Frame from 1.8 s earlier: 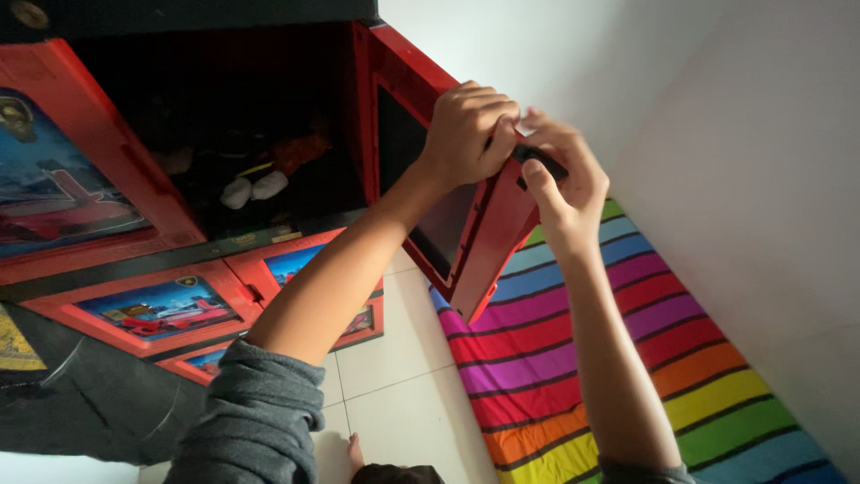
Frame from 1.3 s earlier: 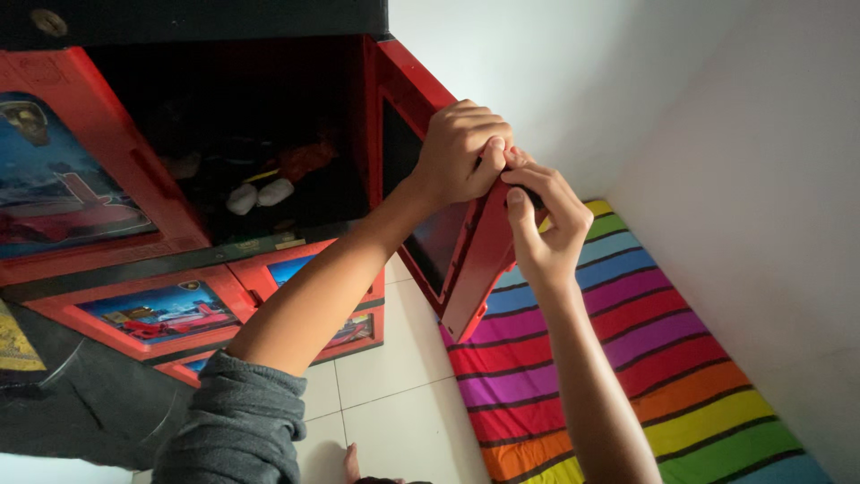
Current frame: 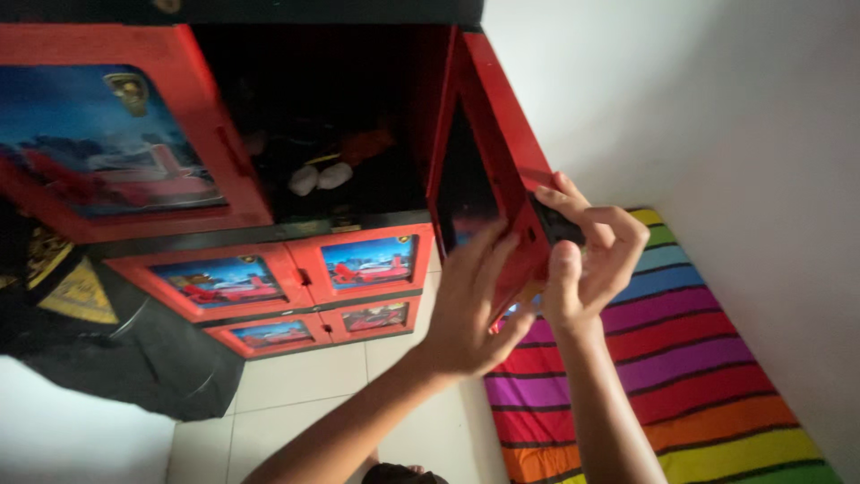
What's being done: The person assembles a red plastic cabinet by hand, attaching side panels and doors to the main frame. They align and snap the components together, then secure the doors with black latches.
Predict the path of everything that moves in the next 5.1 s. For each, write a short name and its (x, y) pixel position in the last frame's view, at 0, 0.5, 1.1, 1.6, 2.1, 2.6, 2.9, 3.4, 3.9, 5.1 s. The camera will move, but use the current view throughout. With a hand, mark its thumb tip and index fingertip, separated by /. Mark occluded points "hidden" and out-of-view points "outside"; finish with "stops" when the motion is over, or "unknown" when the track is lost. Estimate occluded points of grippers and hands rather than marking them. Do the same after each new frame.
red cabinet door with car picture: (486, 175) (461, 170) (428, 160) (394, 146) (361, 140) (342, 122) (331, 107) (323, 100) (328, 94) (321, 88)
black plastic latch: (558, 225) (509, 225) (435, 213) (377, 206) (317, 192) (271, 164) (248, 148) (211, 120) (187, 90) (163, 42)
left hand: (531, 304)/(509, 236) (500, 309)/(460, 240) (441, 298)/(405, 234) (402, 274)/(385, 223) (360, 265)/(350, 218) (330, 248)/(329, 210) (315, 234)/(318, 199) (298, 219)/(302, 201) (286, 203)/(283, 192) (280, 179)/(281, 164)
right hand: (562, 235)/(592, 209) (532, 238)/(526, 208) (462, 221)/(449, 206) (391, 202)/(392, 193) (337, 181)/(338, 177) (290, 157)/(295, 156) (268, 146)/(275, 142) (230, 119)/(238, 115) (215, 100)/(205, 83) (180, 53)/(184, 53)

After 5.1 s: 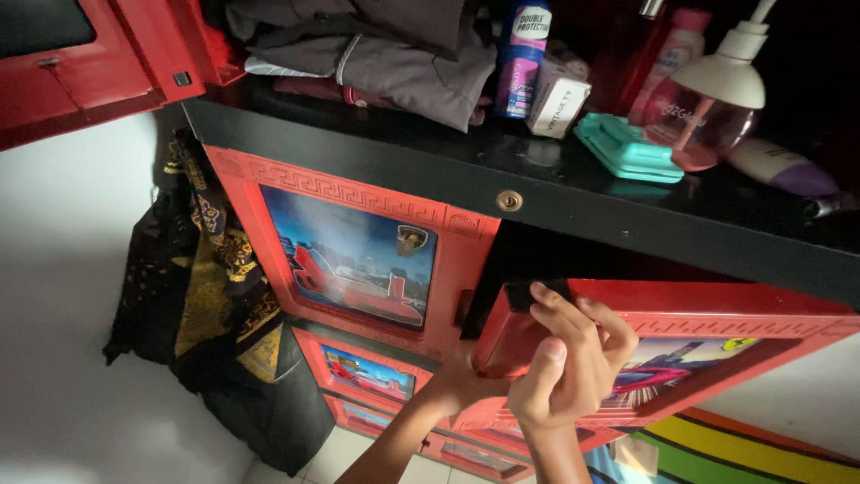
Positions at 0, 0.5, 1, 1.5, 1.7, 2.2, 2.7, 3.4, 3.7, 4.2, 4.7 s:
red cabinet door with car picture: (656, 356) (651, 355) (649, 362) (645, 347) (648, 338) (665, 335) (645, 338) (634, 333) (626, 335) (608, 327) (608, 327)
black plastic latch: (527, 294) (529, 279) (537, 294) (507, 251) (498, 228) (497, 210) (499, 215) hidden hidden hidden hidden
left hand: (518, 387)/(516, 356) (517, 373)/(509, 343) (516, 382)/(511, 347) (484, 354)/(471, 329) (447, 331)/(437, 284) (493, 239)/(485, 157) (487, 217)/(486, 155) (472, 206)/(487, 155) (478, 197)/(489, 151) (434, 225)/(447, 178) (134, 251)/(108, 210)
right hand: (555, 330)/(537, 303) (559, 320)/(538, 298) (562, 331)/(547, 310) (529, 279)/(524, 265) (514, 255)/(512, 246) (507, 237)/(506, 228) (505, 239)/(506, 223) (503, 248)/(513, 220) (491, 246)/(513, 215) (463, 299)/(473, 253) (311, 295)/(289, 259)

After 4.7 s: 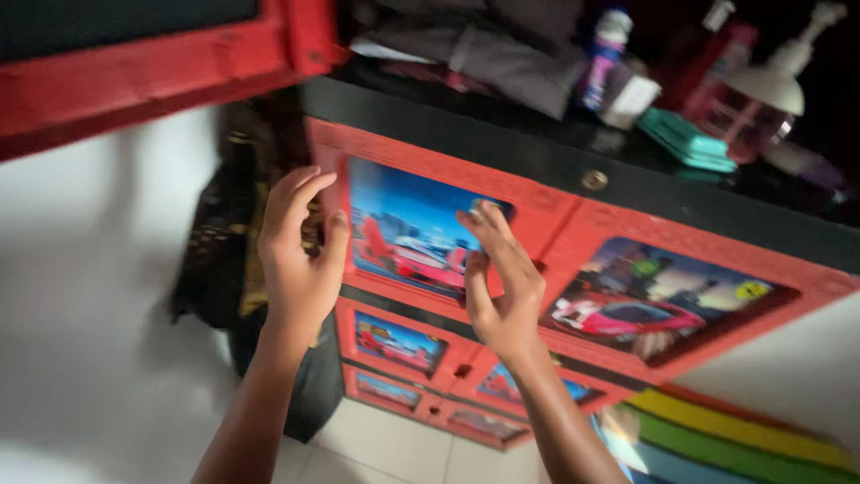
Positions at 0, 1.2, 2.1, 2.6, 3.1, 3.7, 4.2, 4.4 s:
red cabinet door with car picture: (148, 54) outside outside outside outside outside outside outside
left hand: (339, 211)/(328, 176) outside (16, 363)/outside outside outside outside outside outside
right hand: (478, 253)/(468, 223) outside outside outside outside outside outside outside

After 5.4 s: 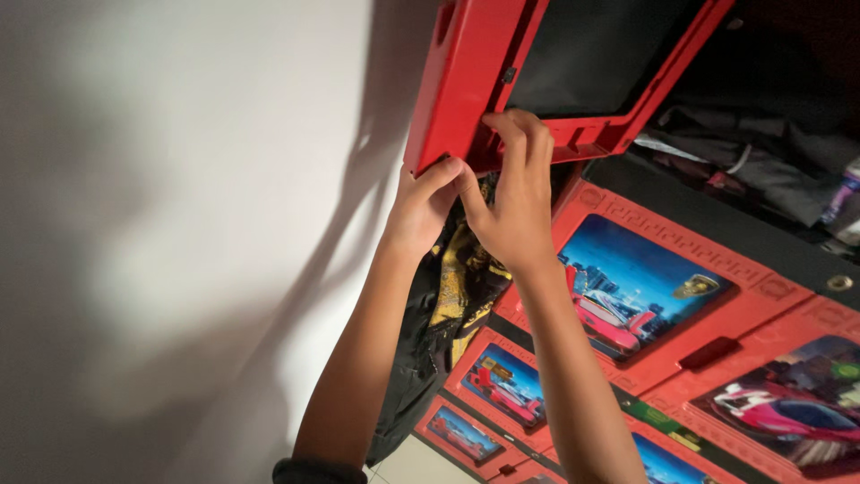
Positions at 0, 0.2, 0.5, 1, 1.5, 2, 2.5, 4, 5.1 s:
red cabinet door with car picture: (564, 67) (568, 68) (571, 63) (561, 83) (551, 111) (576, 142) (631, 130) (729, 128) (781, 156)
left hand: (455, 162)/(452, 126) (463, 176)/(460, 133) (475, 187)/(479, 155) (490, 196)/(492, 171) (520, 231)/(498, 141) (550, 262)/(525, 164) (564, 276)/(546, 165) (627, 329)/(636, 208) (677, 355)/(698, 226)
right hand: (456, 164)/(493, 116) (464, 170)/(502, 122) (475, 180)/(532, 121) (481, 187)/(538, 126) (521, 207)/(571, 148) (547, 224)/(609, 162) (565, 245)/(644, 169) (628, 311)/(655, 283) (702, 337)/(705, 310)

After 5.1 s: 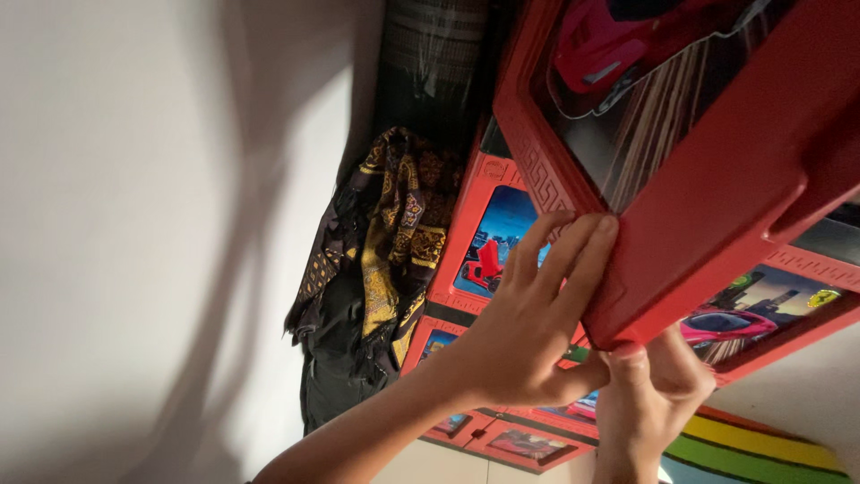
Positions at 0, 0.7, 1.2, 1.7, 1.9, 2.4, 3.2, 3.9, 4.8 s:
red cabinet door with car picture: (679, 121) (655, 195) (666, 218) (675, 220) (683, 217) (695, 213) (669, 226) (672, 227) (681, 230)
black plastic latch: hidden hidden hidden hidden hidden hidden (613, 343) (605, 338) (588, 336)
left hand: (611, 364)/(607, 224) (599, 348)/(599, 227) (613, 358)/(607, 233) (600, 344)/(636, 234) (601, 346)/(643, 235) (596, 340)/(648, 233) (622, 358)/(572, 276) (588, 313)/(625, 310) (553, 332)/(595, 332)
right hand: (632, 341)/(628, 297) (579, 349)/(611, 287) (610, 355)/(623, 287) (633, 353)/(660, 294) (644, 356)/(665, 298) (651, 352)/(672, 290) (636, 357)/(656, 307) (640, 352)/(651, 311) (575, 376)/(642, 295)

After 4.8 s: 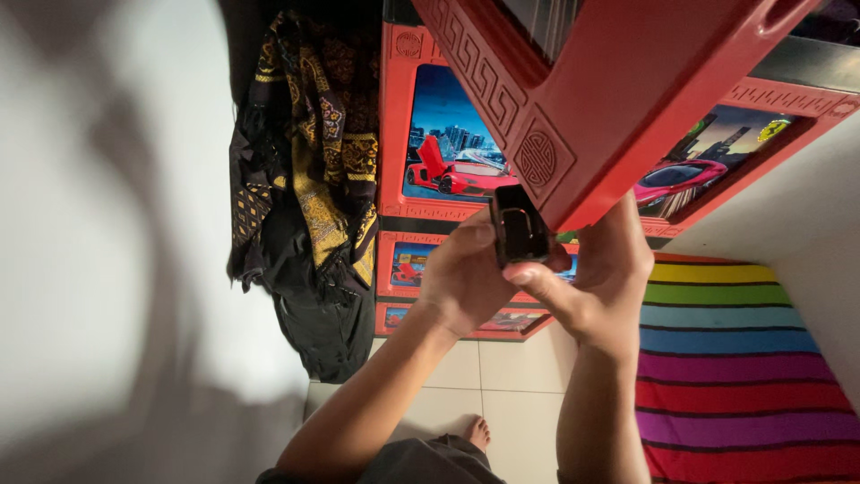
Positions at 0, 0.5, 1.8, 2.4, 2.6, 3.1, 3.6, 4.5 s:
red cabinet door with car picture: (611, 67) (610, 55) outside outside outside outside outside outside
black plastic latch: (519, 226) (522, 215) (653, 158) (677, 128) (674, 124) (675, 109) (683, 100) hidden
left hand: (482, 228)/(530, 218) (488, 213)/(531, 199) (644, 163)/(655, 127) (673, 136)/(678, 110) (677, 126)/(674, 99) (673, 119)/(666, 86) (688, 95)/(684, 68) (728, 57)/(746, 42)
right hand: (503, 276)/(574, 165) (561, 229)/(598, 162) (725, 146)/(776, 66) (743, 105)/(751, 53) (743, 104)/(750, 52) (750, 81)/(756, 33) (739, 82)/(748, 38) (749, 64)/(754, 31)

